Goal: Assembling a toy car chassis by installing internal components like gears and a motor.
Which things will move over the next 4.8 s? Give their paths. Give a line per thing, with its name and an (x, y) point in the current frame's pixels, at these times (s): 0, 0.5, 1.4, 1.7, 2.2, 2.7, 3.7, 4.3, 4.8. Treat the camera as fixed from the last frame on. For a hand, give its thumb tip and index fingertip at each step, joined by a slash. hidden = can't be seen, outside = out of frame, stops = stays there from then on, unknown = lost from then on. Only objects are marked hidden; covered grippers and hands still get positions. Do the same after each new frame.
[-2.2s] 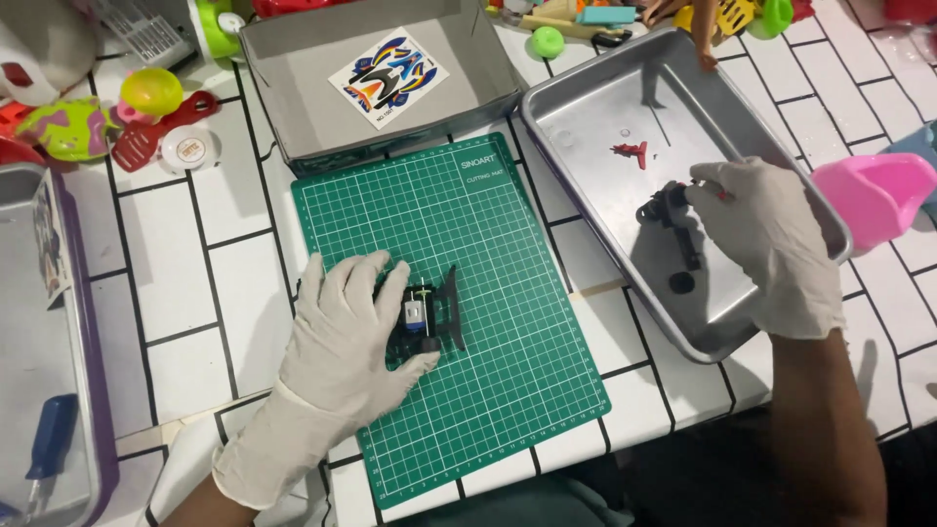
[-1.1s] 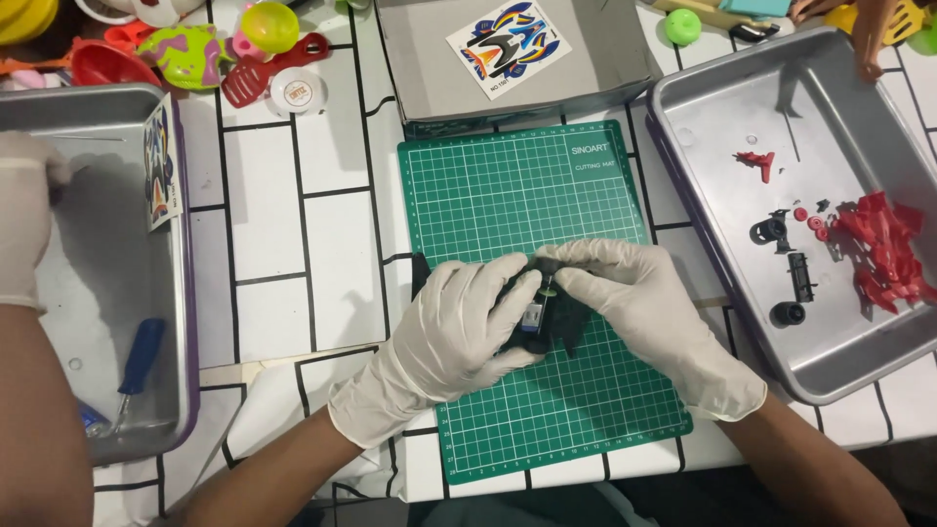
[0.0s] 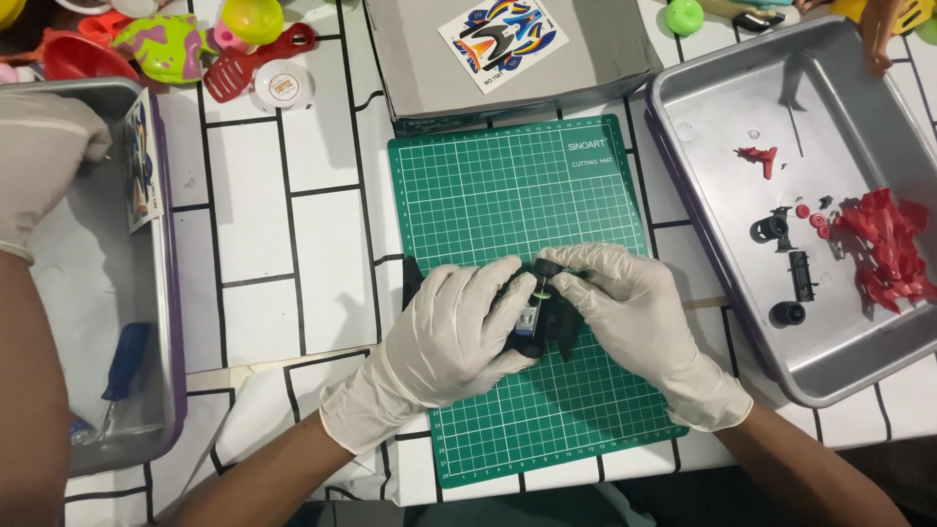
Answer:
black toy car chassis: (509, 313) (512, 310) (506, 315) (507, 318) (495, 301) (500, 269) (506, 288) (484, 288) (484, 288)
black toy wheel: (546, 269) (542, 276) (529, 278) (529, 283) (527, 266) (540, 240) (537, 241) (522, 239) (522, 239)
black toy wheel: (766, 228) (766, 228) (766, 228) (766, 228) (766, 228) (785, 232) hidden hidden (544, 320)
thin metal axle rod: (795, 132) (795, 132) (795, 132) (795, 132) (795, 132) (795, 132) (831, 141) (677, 239) (524, 336)
left hand: (550, 352)/(536, 271) (554, 359)/(536, 276) (507, 350)/(518, 265) (507, 353)/(523, 267) (507, 351)/(503, 248) (514, 315)/(507, 233) (549, 368)/(498, 261) (471, 348)/(500, 312) (498, 348)/(504, 361)
right hand: (553, 279)/(543, 254) (558, 283)/(545, 263) (512, 355)/(523, 254) (519, 352)/(524, 261) (544, 394)/(579, 224) (779, 248)/(769, 218) (841, 162)/(811, 180) (554, 352)/(511, 323) (550, 340)/(532, 293)

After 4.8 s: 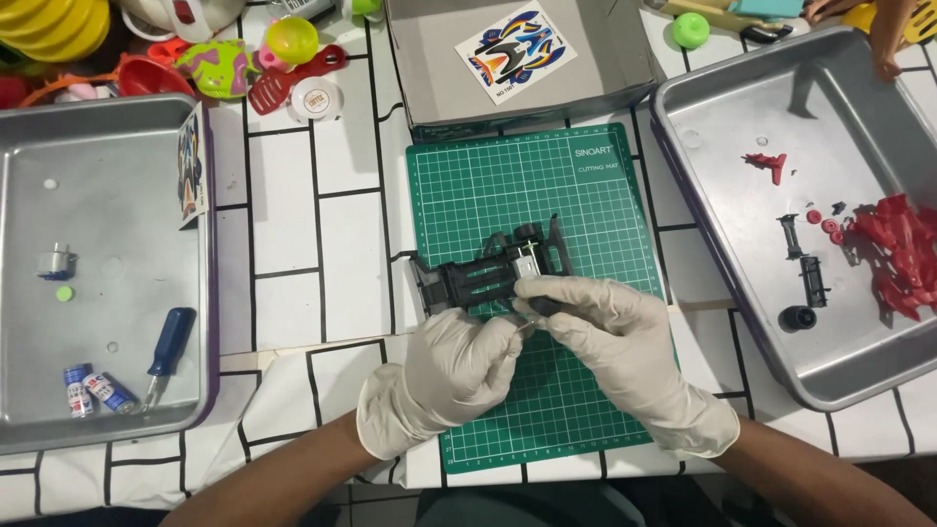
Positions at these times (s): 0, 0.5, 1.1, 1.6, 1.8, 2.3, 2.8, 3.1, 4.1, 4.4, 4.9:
black toy car chassis: (490, 277) (490, 277) (490, 277) (492, 277) (486, 278) (508, 304) (504, 318) (510, 319) (527, 327) (516, 317) (516, 317)
black toy wheel: (527, 233) (527, 233) (527, 233) (529, 234) (526, 238) (562, 325) (537, 350) (542, 353) (555, 359) hidden hidden
black toy wheel: (543, 305) (533, 302) (527, 312) (628, 237) (654, 203) (623, 248) (595, 216) stops
thin metal axle rod: (527, 324) (520, 318) (516, 322) (576, 260) (610, 212) (589, 243) (570, 238) stops
left hand: (503, 336)/(509, 348) (494, 328)/(496, 353) (495, 335)/(495, 349) (509, 302)/(452, 225) (455, 328)/(411, 282) (486, 276)/(480, 235) (481, 268)/(481, 232) (482, 260)/(484, 235) (513, 305)/(515, 282) (534, 330)/(535, 310) (486, 289)/(494, 272)
right hand: (549, 325)/(534, 283) (531, 309)/(530, 283) (526, 344)/(536, 310) (618, 258)/(630, 222) (639, 222)/(656, 176) (621, 273)/(622, 208) (741, 285)/(733, 234) (855, 311)/(831, 278) (619, 351)/(622, 338) (515, 335)/(519, 322) (525, 323)/(501, 293)

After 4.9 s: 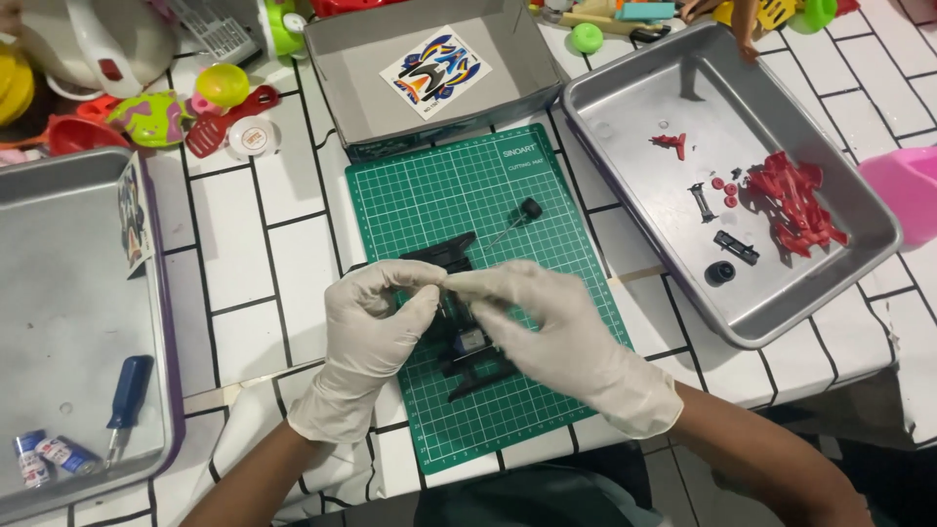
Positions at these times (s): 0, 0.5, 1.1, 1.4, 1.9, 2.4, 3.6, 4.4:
tiny black plastic piece: (736, 173) (736, 173) (736, 173) (736, 173) (736, 173) (736, 173) (741, 167) (649, 169)
left hand: (439, 286)/(443, 268) (430, 287)/(438, 243) (432, 278)/(430, 273) (438, 280)/(426, 276) (425, 273)/(429, 276) (438, 277)/(432, 281) (435, 275)/(437, 256) (434, 278)/(433, 256)
right hand: (478, 310)/(451, 285) (458, 283)/(423, 250) (462, 268)/(451, 241) (458, 271)/(447, 237) (458, 290)/(433, 251) (508, 263)/(474, 227) (758, 171)/(740, 164) (667, 168)/(648, 142)

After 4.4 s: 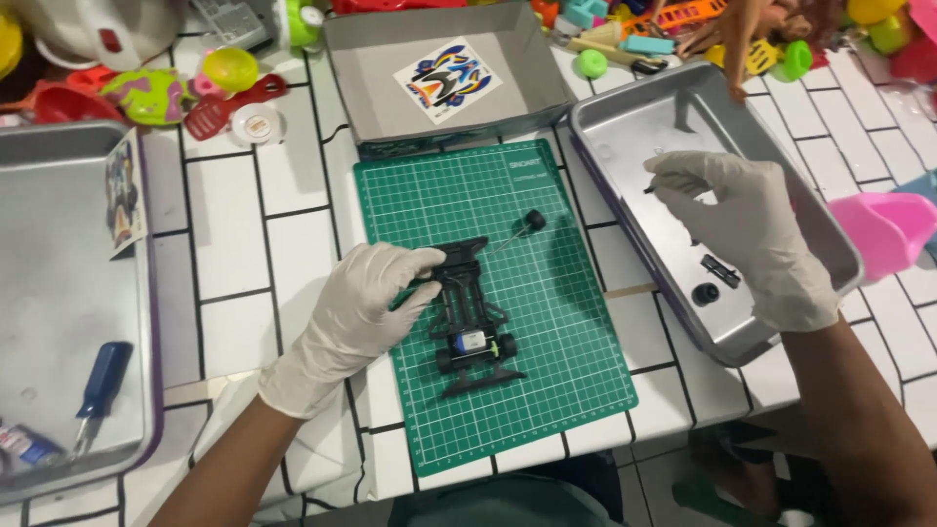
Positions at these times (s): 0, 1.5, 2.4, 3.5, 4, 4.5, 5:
black plastic gear cover: (720, 271) (720, 271) (720, 271) (720, 268) (632, 289) (565, 274) (553, 283)
left hand: (438, 280)/(439, 258) (423, 257)/(426, 234) (436, 257)/(429, 223) (448, 266)/(441, 254) (445, 264)/(443, 256) stops
right hand: (667, 191)/(651, 165) (497, 265)/(463, 221) (454, 283)/(454, 240) (744, 282)/(728, 265) (632, 302)/(631, 311) (586, 273)/(576, 251) (569, 286)/(566, 276)

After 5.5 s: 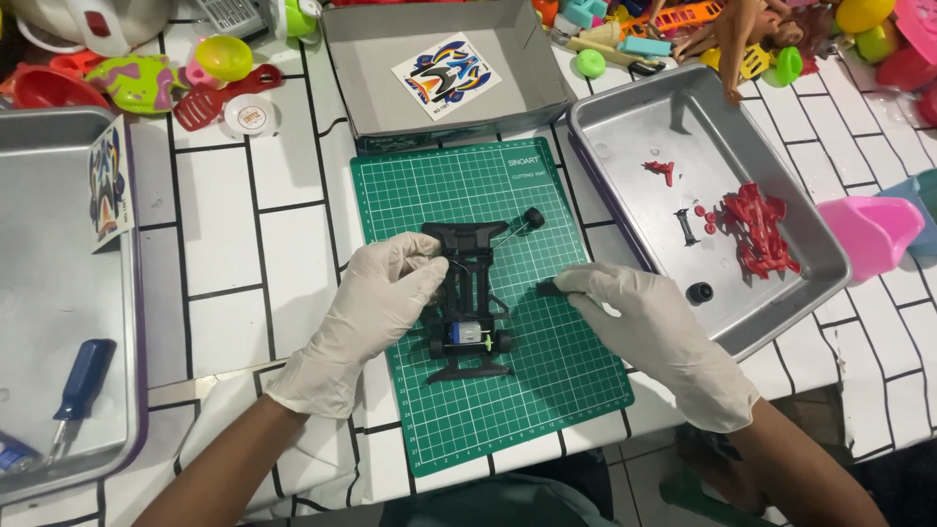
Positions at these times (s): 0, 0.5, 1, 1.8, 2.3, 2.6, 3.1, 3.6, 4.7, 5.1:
black toy car chassis: (466, 299) (466, 303) (464, 305) (468, 306) (434, 289) (441, 308) (450, 321) (465, 331) (462, 317) (477, 317)
black toy wheel: (504, 341) (503, 345) (503, 344) (502, 349) (481, 319) (487, 336) (496, 356) (507, 370) (487, 368) (499, 368)
black toy wheel: (533, 218) (533, 218) (533, 218) (533, 218) (533, 218) (548, 226) (601, 263) (555, 295) (524, 286) (526, 286)
thin metal axle rod: (509, 237) (509, 237) (509, 237) (509, 237) (509, 237) (516, 240) (562, 266) (515, 289) (506, 284) hidden
black plastic gear cover: (553, 288) (470, 251) (463, 258) (469, 266) (427, 248) (430, 263) (443, 274) (460, 287) (475, 280) (492, 283)
left hand: (447, 263)/(448, 256) (449, 266)/(457, 251) (451, 271)/(449, 263) (450, 272)/(458, 273) (414, 244)/(411, 221) (426, 261)/(404, 246) (459, 291)/(436, 250) (465, 308)/(453, 262) (474, 294)/(459, 266) (494, 294)/(473, 268)
right hand: (576, 301)/(558, 288) (487, 272)/(469, 232) (483, 275)/(467, 249) (471, 268)/(480, 265) (560, 215)/(548, 194) (545, 235)/(527, 208) (576, 280)/(568, 246) (534, 305)/(517, 278) (514, 296)/(525, 261) (519, 301)/(531, 277)

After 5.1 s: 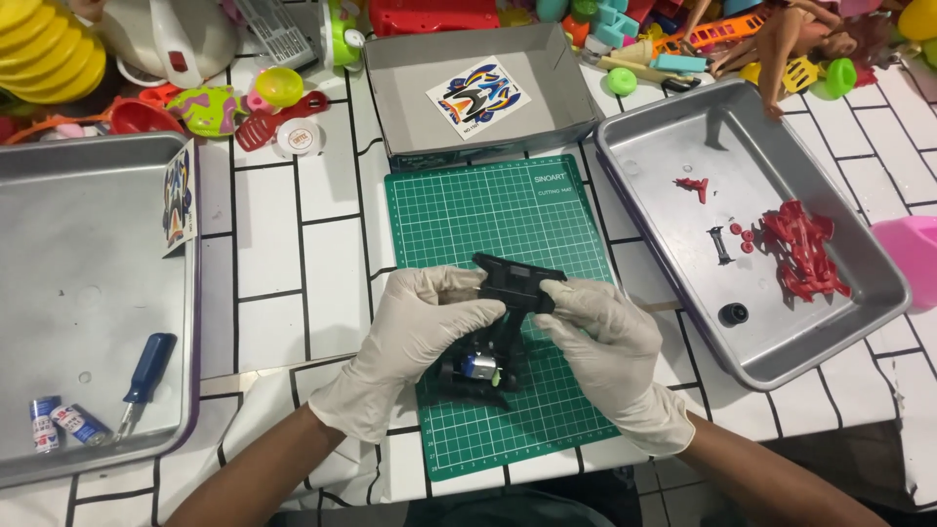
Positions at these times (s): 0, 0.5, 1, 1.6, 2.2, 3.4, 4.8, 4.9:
black toy car chassis: (495, 329) (478, 314) (490, 318) (495, 326) (516, 341) (496, 328) (504, 269) (498, 284)
black toy wheel: (514, 381) hidden hidden hidden hidden hidden (546, 295) (540, 313)
black toy wheel: (543, 302) hidden hidden hidden hidden hidden (463, 246) (460, 263)
black toy wheel: (732, 313) (732, 313) (731, 314) (709, 291) (540, 302) (528, 297) (512, 227) (508, 241)
black plastic gear cover: (509, 297) hidden hidden hidden hidden hidden (488, 238) (485, 253)
left hand: (511, 308)/(494, 282) (520, 332)/(482, 279) (532, 385)/(485, 283) (523, 374)/(514, 296) (530, 373)/(521, 312) (516, 392)/(483, 264) (516, 377)/(526, 311) (517, 384)/(525, 339)
right hand: (536, 315)/(548, 293) (520, 348)/(517, 330) (750, 326)/(748, 311) (702, 303)/(713, 279) (545, 308)/(532, 297) (520, 385)/(520, 276) (741, 250)/(716, 239) (732, 249)/(724, 230)

